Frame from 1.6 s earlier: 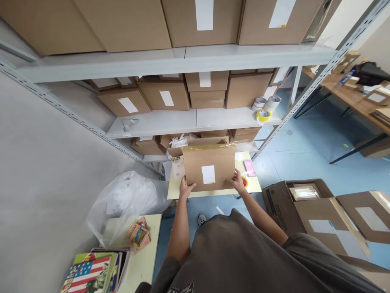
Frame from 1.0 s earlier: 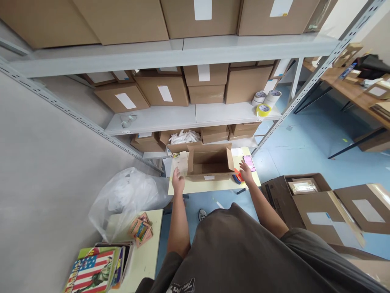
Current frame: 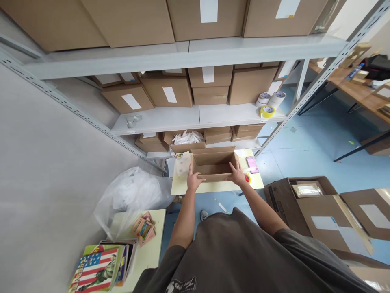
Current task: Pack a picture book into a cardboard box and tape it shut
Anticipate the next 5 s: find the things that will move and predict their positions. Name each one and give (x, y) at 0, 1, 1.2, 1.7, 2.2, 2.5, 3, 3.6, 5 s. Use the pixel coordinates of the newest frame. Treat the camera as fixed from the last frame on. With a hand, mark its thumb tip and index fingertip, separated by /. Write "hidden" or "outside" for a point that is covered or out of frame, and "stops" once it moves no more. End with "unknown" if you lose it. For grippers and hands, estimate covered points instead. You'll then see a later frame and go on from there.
left hand: (207, 179)/(201, 175) (209, 179)/(200, 169) (208, 181)/(199, 171) (207, 181)/(198, 171) (208, 180)/(200, 174) (204, 174)/(201, 172) (201, 169)/(200, 168) (203, 174)/(199, 169) (175, 166)/(176, 168)
right hand: (225, 179)/(228, 162) (229, 174)/(233, 161) (229, 173)/(233, 161) (231, 175)/(234, 163) (231, 176)/(232, 165) (233, 173)/(233, 172) (232, 167)/(231, 168) (229, 168)/(229, 164) (185, 165)/(188, 162)

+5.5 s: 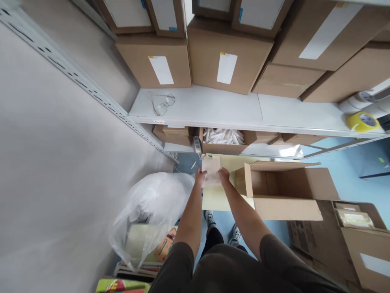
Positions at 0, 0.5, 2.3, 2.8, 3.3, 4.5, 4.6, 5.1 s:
brown cardboard box with white labels: (283, 189) (283, 189) (283, 189) (278, 189) (284, 188) (265, 185) (264, 184) (261, 182)
pale picture book in plastic wrap: (209, 167) (204, 169) (279, 187) (274, 189) (274, 189) hidden hidden hidden

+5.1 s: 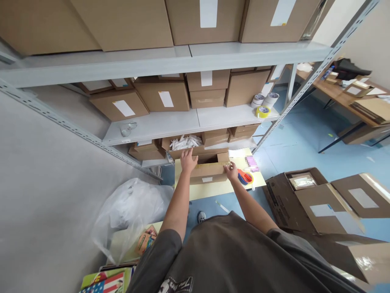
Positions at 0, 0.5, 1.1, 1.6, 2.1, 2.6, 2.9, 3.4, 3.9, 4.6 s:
orange and blue tape dispenser: (245, 177) (245, 177) (245, 177) (243, 174) (244, 174) (226, 159) (217, 163) stops
left hand: (197, 157)/(193, 148) (195, 164)/(184, 158) (194, 161)/(185, 159) (195, 164)/(190, 162) (199, 164)/(190, 161) (200, 164)/(190, 161) (199, 164)/(190, 161) (207, 158)/(209, 158) (208, 158)/(209, 160) (204, 155)/(208, 159)
right hand: (225, 166)/(230, 163) (225, 167)/(225, 160) (247, 164)/(247, 155) (246, 175)/(246, 171) (243, 178)/(242, 175) (227, 160)/(228, 161) (215, 164)/(220, 165) stops

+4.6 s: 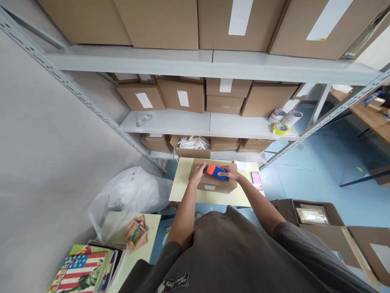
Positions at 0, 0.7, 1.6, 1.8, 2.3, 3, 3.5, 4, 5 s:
brown cardboard box with white labels: (213, 178) (213, 178) (213, 178) (213, 178) (213, 178) (217, 175) (209, 172) (208, 172) (213, 175)
orange and blue tape dispenser: (218, 173) (216, 172) (220, 171) (219, 171) (220, 171) (266, 179) (257, 177) (228, 165) (219, 167)
left hand: (205, 161)/(209, 166) (206, 165)/(208, 166) (186, 163)/(186, 167) (189, 165)/(188, 169) (191, 167)/(191, 170) (201, 167)/(198, 170) (191, 165)/(191, 167) (188, 170)/(191, 175) (202, 164)/(199, 166)
right hand: (217, 175)/(223, 174) (215, 173)/(223, 174) (216, 172)/(224, 173) (215, 172)/(223, 173) (215, 171)/(224, 173) (260, 179)/(268, 182) (252, 176)/(260, 180) (223, 164)/(233, 168) (213, 167)/(220, 164)

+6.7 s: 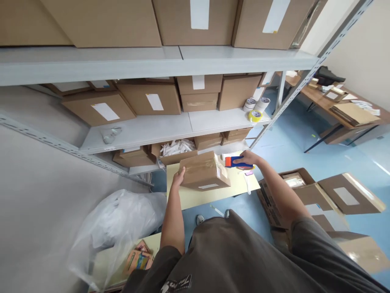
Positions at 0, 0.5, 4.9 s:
brown cardboard box with white labels: (204, 172) (189, 177) (210, 177)
orange and blue tape dispenser: (238, 162) (189, 170) (236, 180)
left hand: (186, 166)/(187, 170) (169, 168)/(168, 168) (190, 178)/(191, 176)
right hand: (232, 162)/(242, 163) (181, 171)/(191, 169) (234, 171)/(230, 169)

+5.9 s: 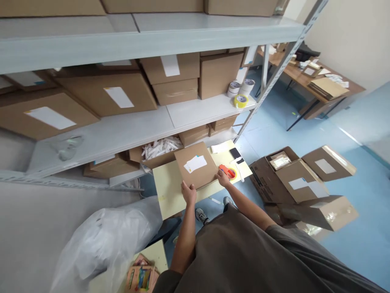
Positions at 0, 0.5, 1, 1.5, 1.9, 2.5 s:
white paper label: (219, 148) (219, 148) (217, 148) (222, 146) (226, 143) (217, 145)
left hand: (192, 184)/(184, 179) (221, 151)/(218, 148) (215, 150)/(211, 150) (216, 147)/(217, 148) (224, 143)/(221, 143) (215, 141)/(216, 141)
right hand: (217, 175)/(216, 171) (229, 153)/(228, 149) (224, 157)/(220, 152) (226, 150)/(226, 147) (227, 144)/(227, 147) (222, 145)/(222, 146)

